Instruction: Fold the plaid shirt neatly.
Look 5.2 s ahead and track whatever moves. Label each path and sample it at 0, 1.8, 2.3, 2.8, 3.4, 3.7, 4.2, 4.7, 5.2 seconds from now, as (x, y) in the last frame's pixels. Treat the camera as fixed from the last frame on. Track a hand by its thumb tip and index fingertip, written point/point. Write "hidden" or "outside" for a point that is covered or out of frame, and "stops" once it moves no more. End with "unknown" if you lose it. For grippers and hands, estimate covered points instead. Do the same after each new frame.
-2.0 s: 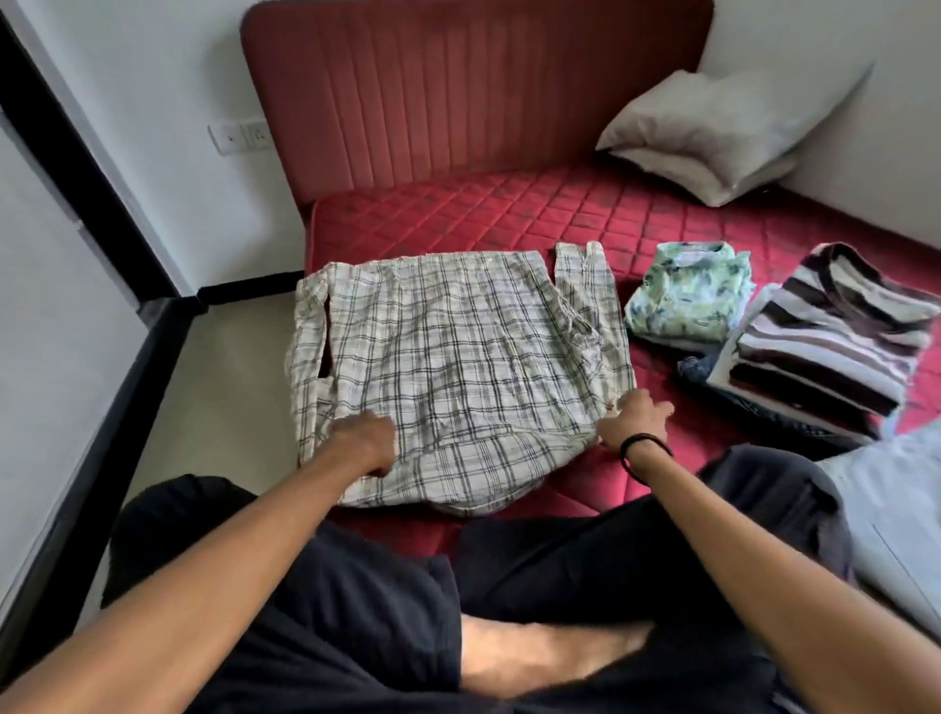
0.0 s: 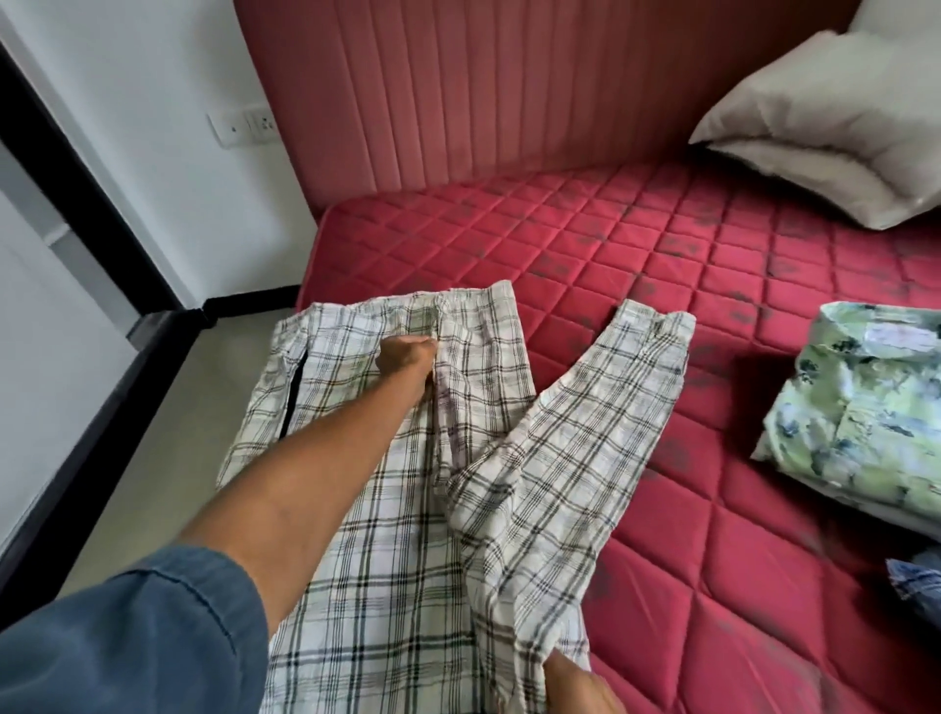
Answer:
white plaid shirt: (419, 515) (363, 581) hidden hidden (377, 555) (393, 498) (471, 520) (475, 512) (444, 575)
left hand: (435, 349)/(427, 348) outside unknown

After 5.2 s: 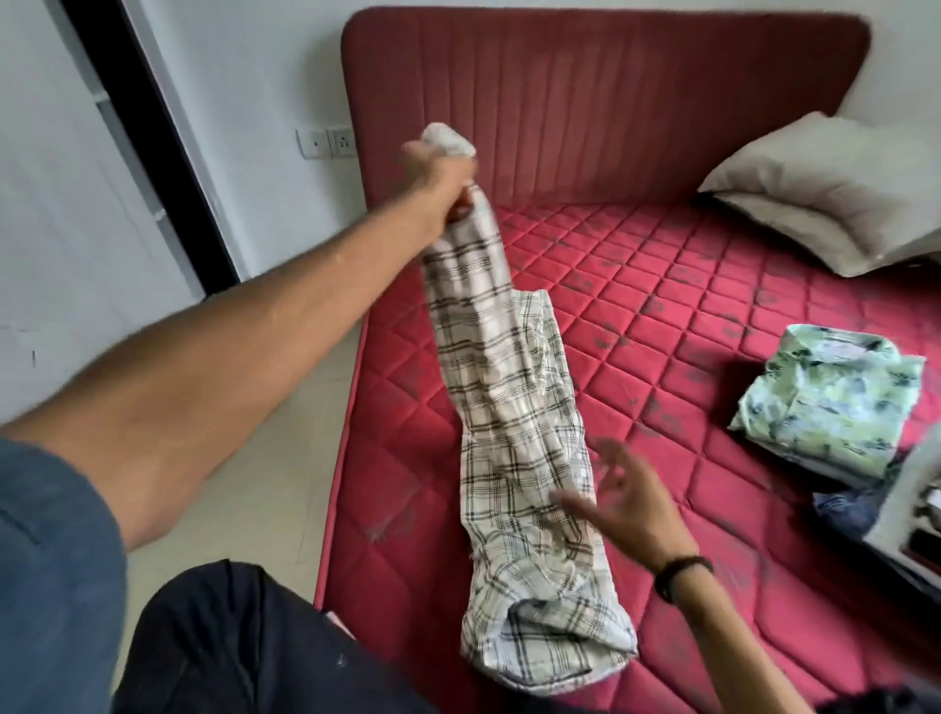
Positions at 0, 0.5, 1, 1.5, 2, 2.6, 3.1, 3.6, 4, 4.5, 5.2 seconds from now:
white plaid shirt: (522, 464) (542, 458) (557, 475) (542, 486) hidden hidden (541, 498) (532, 528) (528, 491) (526, 454) (534, 543)
left hand: (474, 175)/(467, 170) (597, 617)/(580, 533) (521, 605)/(529, 577) (411, 217)/(438, 221) unknown
right hand: (548, 506)/(586, 443) (878, 380)/(888, 391) (897, 262)/(915, 270) (564, 337)/(599, 277) unknown

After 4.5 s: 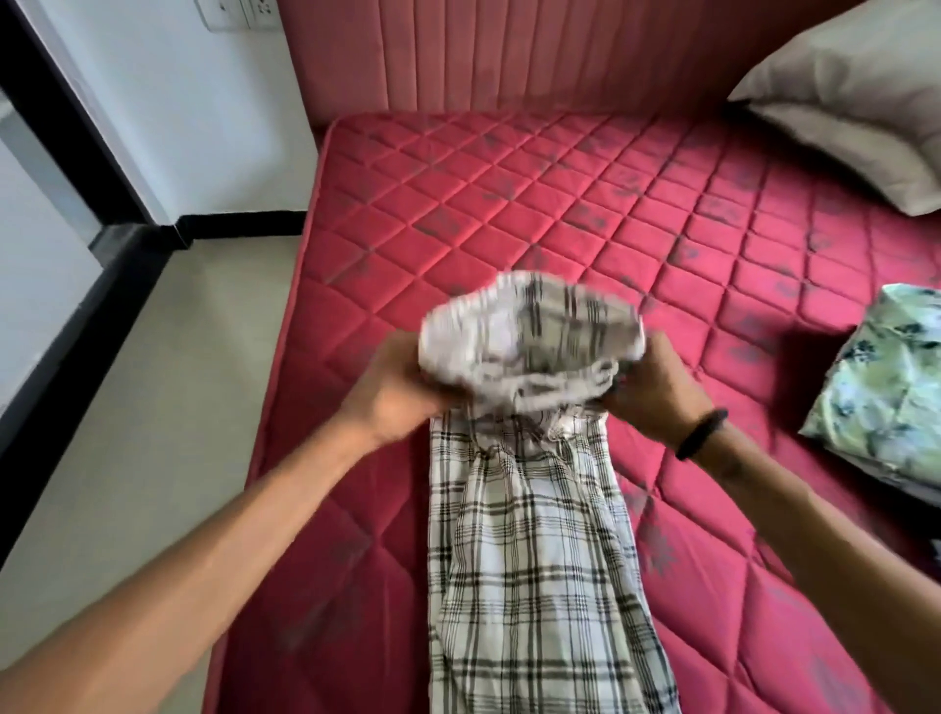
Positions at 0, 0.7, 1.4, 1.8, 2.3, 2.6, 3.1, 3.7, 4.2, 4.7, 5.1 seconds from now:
white plaid shirt: (532, 508) (528, 571) (531, 580) (555, 467) (527, 473) (516, 474) (520, 472) (664, 414) (853, 331) (832, 373) (459, 223)
green floral shirt: (887, 390) (887, 390) (887, 390) (887, 390) (887, 390) (887, 390) (887, 390) (887, 390) (887, 390) (832, 470) (434, 327)
pale blue collared shirt: hidden hidden hidden hidden hidden hidden hidden hidden hidden (852, 505) (454, 348)
left hand: (480, 394)/(479, 361) outside/(547, 706) outside (522, 593)/(526, 558) (495, 621)/(488, 650) (460, 607)/(415, 688) (466, 501)/(413, 510) (740, 402)/(733, 485) (929, 279)/(869, 321) (940, 334)/(792, 366) (388, 169)/(370, 233)
right hand: (554, 386)/(562, 364) outside/(580, 713) outside (696, 550)/(660, 522) (602, 514)/(619, 558) (603, 519)/(619, 515) (572, 476)/(576, 516) outside/(919, 483) outside outside (496, 174)/(513, 230)

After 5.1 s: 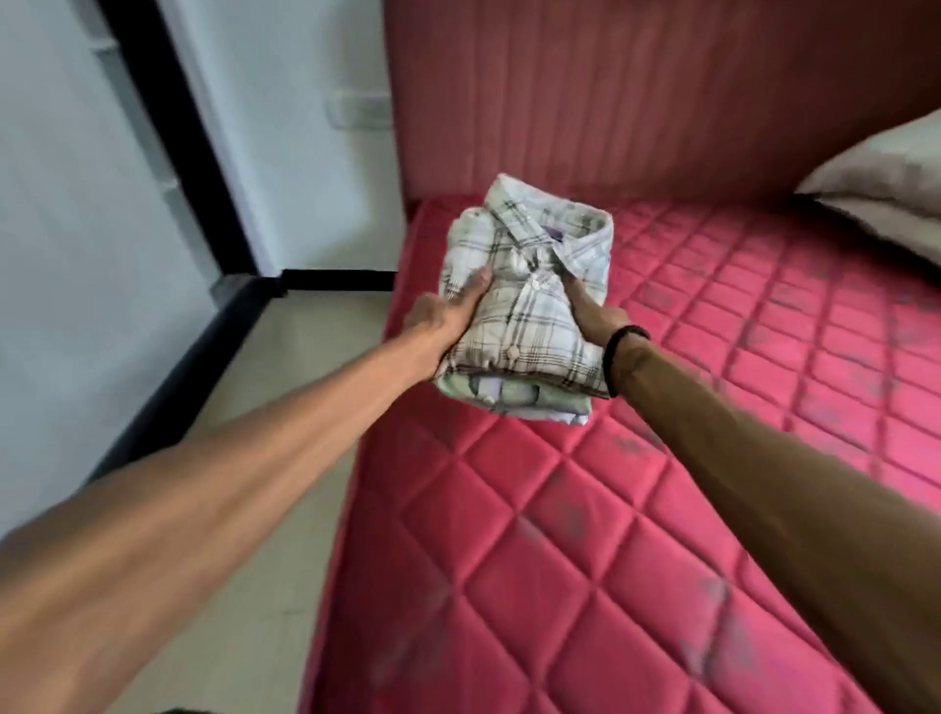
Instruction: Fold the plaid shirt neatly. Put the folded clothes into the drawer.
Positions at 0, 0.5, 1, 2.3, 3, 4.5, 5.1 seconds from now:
white plaid shirt: (525, 294) (445, 372) (427, 358) stops
green floral shirt: (512, 393) (419, 460) stops
clothes stack with striped top: outside outside outside (624, 544) (649, 528) stops
left hand: (491, 262)/(463, 307) (387, 372)/(367, 331) outside (592, 540)/(539, 532) unknown
right hand: (577, 266)/(586, 311) (549, 396)/(571, 430) outside (717, 532)/(670, 549) unknown

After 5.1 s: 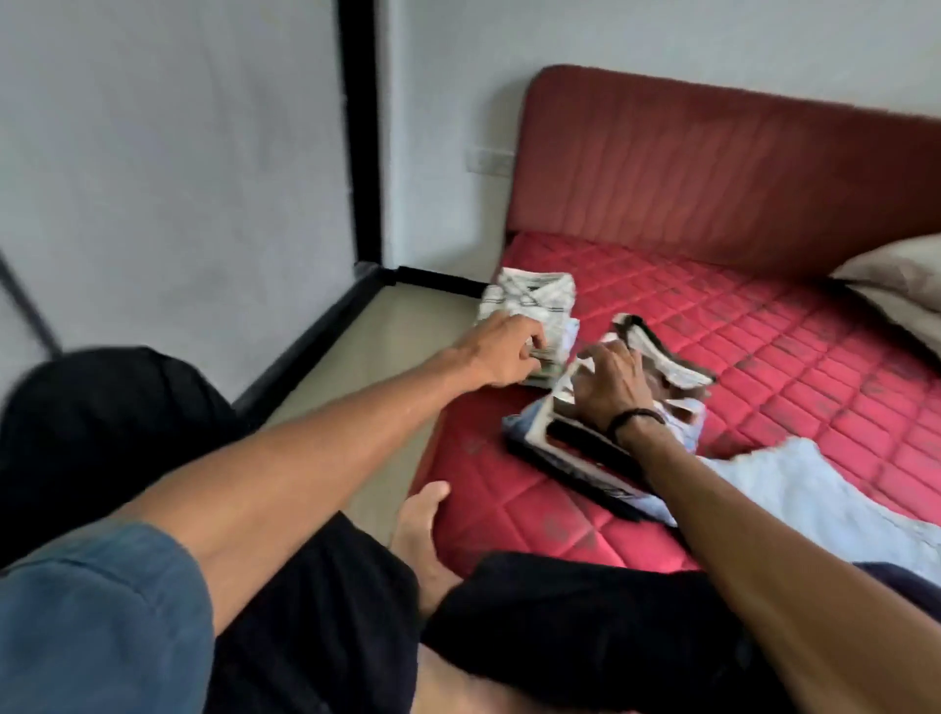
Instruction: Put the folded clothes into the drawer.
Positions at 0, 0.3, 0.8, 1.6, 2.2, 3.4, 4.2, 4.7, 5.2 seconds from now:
white plaid shirt: (532, 306) (532, 306) (532, 306) (532, 306) (532, 306) (532, 306) (514, 309) (514, 289) (417, 255)
left hand: (534, 368)/(538, 353) (346, 358)/(345, 332) outside outside outside (415, 232)/(415, 237) (485, 305)/(473, 338) (490, 266)/(496, 295) (379, 224)/(392, 253)
right hand: (579, 386)/(581, 364) (392, 350)/(394, 336) outside outside outside (497, 224)/(493, 266) (532, 305)/(544, 334) (524, 269)/(530, 294) (427, 231)/(438, 249)

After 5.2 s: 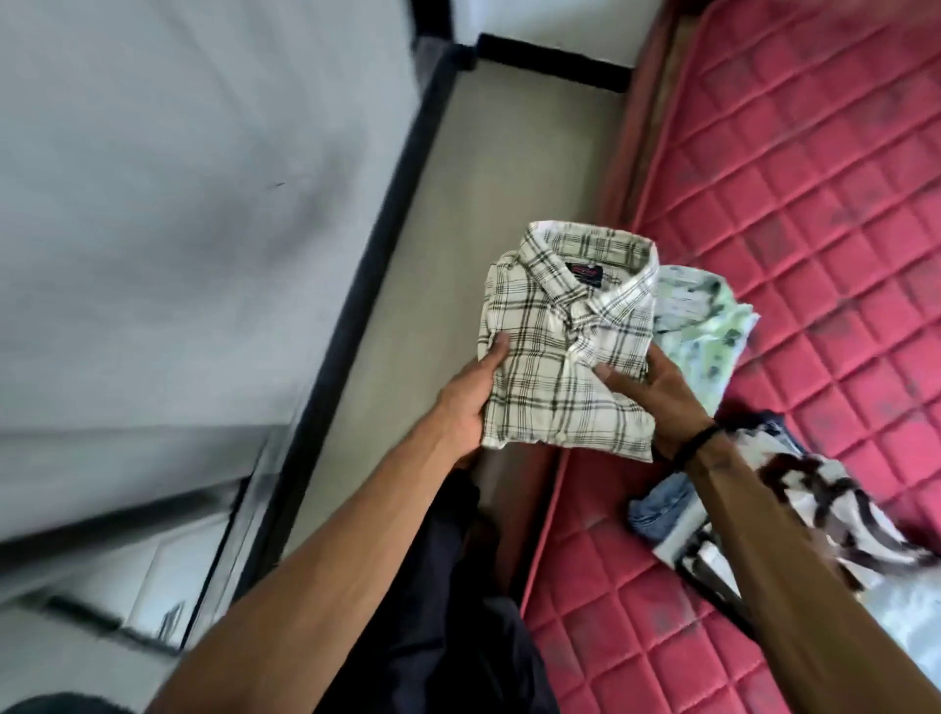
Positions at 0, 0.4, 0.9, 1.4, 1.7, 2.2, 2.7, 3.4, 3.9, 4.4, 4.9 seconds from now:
white plaid shirt: (569, 346) (238, 539) outside outside outside stops
green floral shirt: (701, 331) (701, 331) (701, 331) (701, 331) (701, 331) (701, 331) (703, 356) (700, 345) (441, 470) outside outside
left hand: (518, 334)/(534, 354) (126, 613)/(184, 582) outside outside outside (349, 449)/(354, 447) (638, 388)/(605, 399) (635, 337)/(629, 370) (412, 461)/(414, 443) outside outside
right hand: (594, 373)/(602, 349) (273, 561)/(269, 512) outside outside outside (394, 469)/(387, 457) (683, 407)/(694, 424) (696, 379)/(689, 362) (488, 475)/(482, 452) outside outside

